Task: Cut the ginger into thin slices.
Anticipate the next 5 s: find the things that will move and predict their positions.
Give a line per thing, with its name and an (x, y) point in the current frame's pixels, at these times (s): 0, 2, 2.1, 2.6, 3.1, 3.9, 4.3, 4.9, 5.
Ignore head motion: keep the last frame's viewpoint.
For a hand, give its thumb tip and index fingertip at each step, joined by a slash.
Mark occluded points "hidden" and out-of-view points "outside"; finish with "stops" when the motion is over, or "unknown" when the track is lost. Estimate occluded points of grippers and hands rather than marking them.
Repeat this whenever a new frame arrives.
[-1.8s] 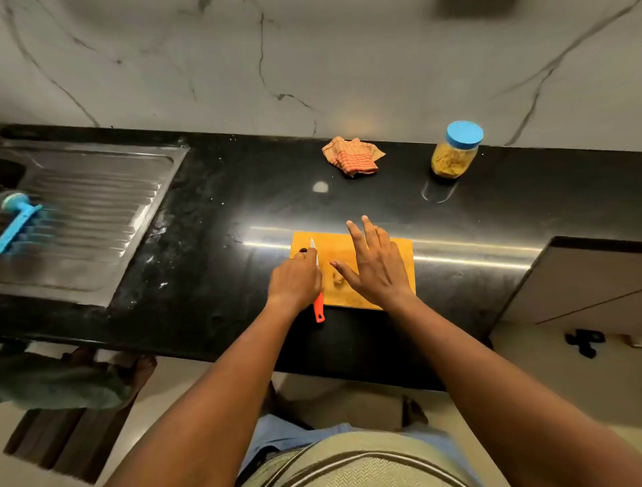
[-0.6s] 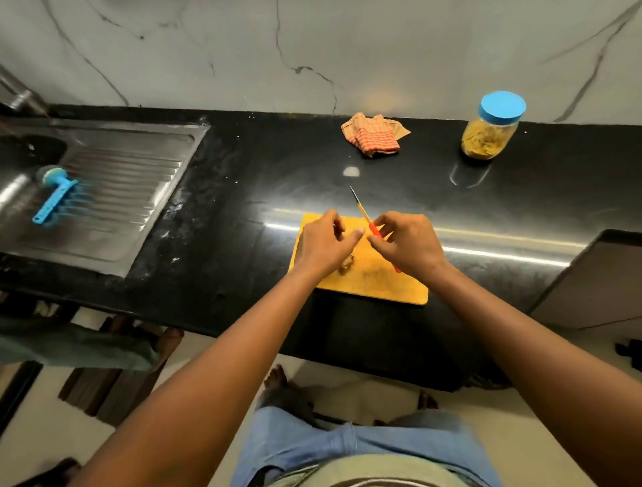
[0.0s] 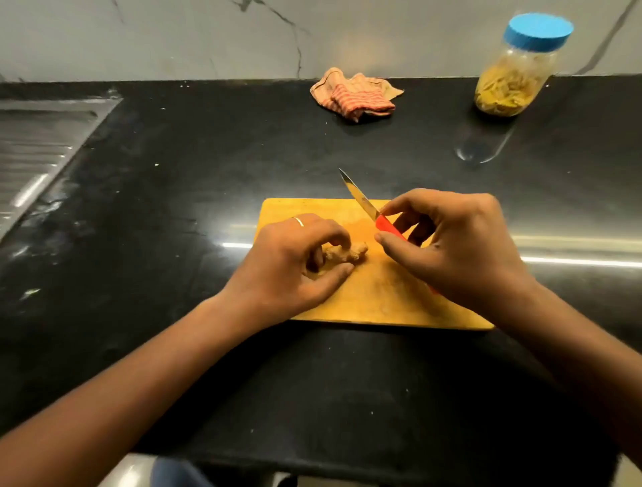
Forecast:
red-handled knife: (389, 229) hidden hidden (394, 288) (390, 282) (386, 276) (383, 277) (388, 283) (387, 287)
left hand: (349, 266)/(343, 245) (357, 255)/(364, 242) (357, 255)/(364, 242) (359, 255)/(368, 241) (359, 255)/(368, 241) (360, 255)/(369, 242) (358, 255)/(368, 241) (356, 257)/(363, 242) (356, 257)/(362, 244)

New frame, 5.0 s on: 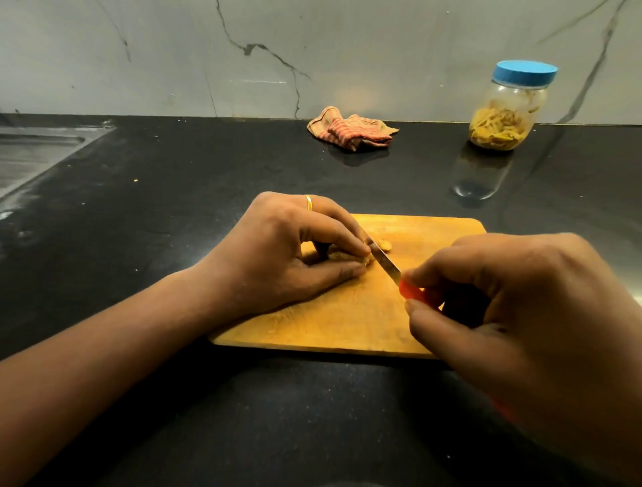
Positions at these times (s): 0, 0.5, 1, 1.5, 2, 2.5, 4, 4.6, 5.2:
red-handled knife: (410, 289) (396, 281) (392, 284) (414, 290) (405, 294) (398, 293) (402, 296) (400, 310) (385, 290)
left hand: (363, 264)/(370, 250) (362, 264)/(368, 250) (363, 264)/(370, 249) (360, 264)/(363, 246) (359, 265)/(364, 249) (360, 263)/(364, 248) (353, 267)/(359, 252) stops
right hand: (408, 315)/(402, 310) (401, 303)/(418, 316) (393, 300)/(408, 313) (415, 318)/(415, 316) (403, 324)/(398, 319) (399, 319)/(410, 330) (401, 325)/(396, 319) (403, 333)/(415, 348) (378, 304)/(394, 312)

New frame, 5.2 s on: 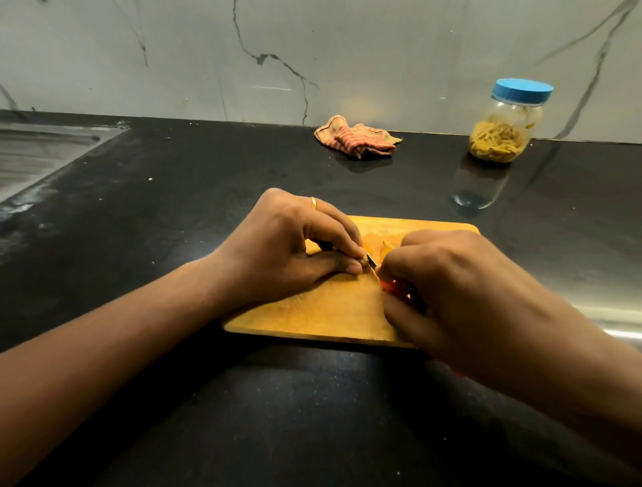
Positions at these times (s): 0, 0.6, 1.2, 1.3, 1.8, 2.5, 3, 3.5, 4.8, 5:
red-handled knife: (389, 286) (411, 283) (395, 289) (390, 283) (389, 278) (409, 299) (406, 298) (385, 287) (442, 260) (412, 283)
left hand: (361, 264)/(363, 253) (355, 264)/(359, 249) (355, 262)/(356, 249) (355, 260)/(356, 249) (354, 260)/(355, 247) (351, 264)/(354, 246) (346, 263)/(352, 247) (349, 262)/(352, 247) (343, 261)/(348, 244) (343, 261)/(347, 245)
right hand: (383, 298)/(397, 306) (408, 307)/(398, 297) (394, 311)/(392, 314) (391, 304)/(391, 308) (388, 301)/(382, 300) (411, 323)/(404, 317) (397, 326)/(388, 306) (382, 309)/(374, 304) (427, 289)/(427, 266) (402, 306)/(398, 288)

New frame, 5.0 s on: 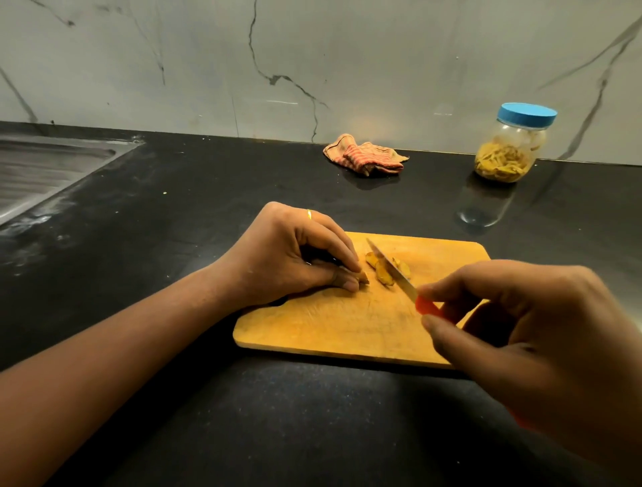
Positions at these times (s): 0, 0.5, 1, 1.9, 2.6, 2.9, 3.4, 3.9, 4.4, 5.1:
red-handled knife: (426, 306) (406, 320) (387, 299) (421, 311) (387, 307) (388, 308) (400, 327) (394, 318) (383, 306) (391, 320)
right hand: (416, 329)/(412, 310) (401, 349)/(392, 333) (379, 317)/(375, 311) (412, 332)/(413, 326) (381, 327)/(375, 319) (386, 331)/(373, 322) (392, 348)/(385, 340) (382, 346)/(377, 328) (375, 326)/(369, 316) (379, 333)/(366, 318)

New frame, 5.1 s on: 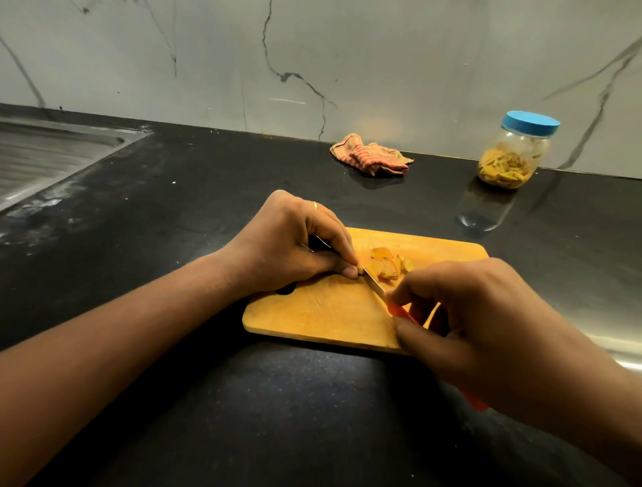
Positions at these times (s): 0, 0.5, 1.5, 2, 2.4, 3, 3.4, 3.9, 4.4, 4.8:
red-handled knife: (397, 310) (412, 281) (395, 314) (390, 312) (390, 311) (395, 313) (400, 301) (389, 311) (376, 299) (381, 311)
right hand: (386, 322)/(372, 308) (406, 305)/(397, 287) (393, 341)/(378, 317) (387, 336)/(379, 326) (385, 330)/(377, 321) (382, 332)/(374, 318) (389, 324)/(383, 309) (378, 334)/(370, 322) (361, 316)/(353, 302) (366, 326)/(358, 315)

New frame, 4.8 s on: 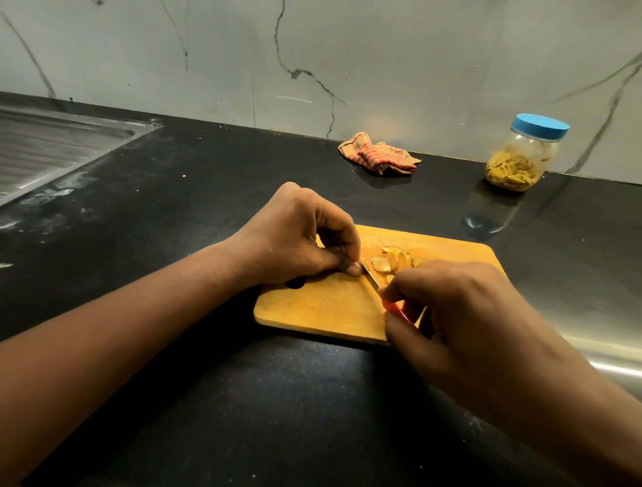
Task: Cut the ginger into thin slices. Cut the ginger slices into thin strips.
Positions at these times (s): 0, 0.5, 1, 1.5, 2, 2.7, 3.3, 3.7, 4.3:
red-handled knife: (392, 306) (412, 320) (404, 313) (398, 325) (376, 348) (493, 282) (461, 236) (480, 245) (494, 291)
piece of ginger root: (358, 267) (356, 264) (351, 268) (341, 272) (282, 293) (268, 294) (268, 294) hidden hidden
thin ginger slices: (394, 262) (394, 262) (394, 262) (394, 262) (394, 262) (394, 262) (402, 263) (423, 267) (432, 266)
left hand: (362, 265)/(359, 257) (356, 266)/(358, 252) (343, 268)/(348, 254) (350, 284)/(360, 263) (279, 308)/(295, 288) (398, 251)/(405, 236) (399, 259)/(415, 252) (433, 263)/(428, 258) (435, 270)/(434, 265)
right hand: (377, 320)/(369, 310) (403, 335)/(396, 331) (399, 341)/(385, 323) (396, 354)/(382, 333) (369, 382)/(355, 355) (488, 306)/(477, 285) (456, 242)/(452, 228) (475, 252)/(474, 238) (487, 315)/(478, 295)

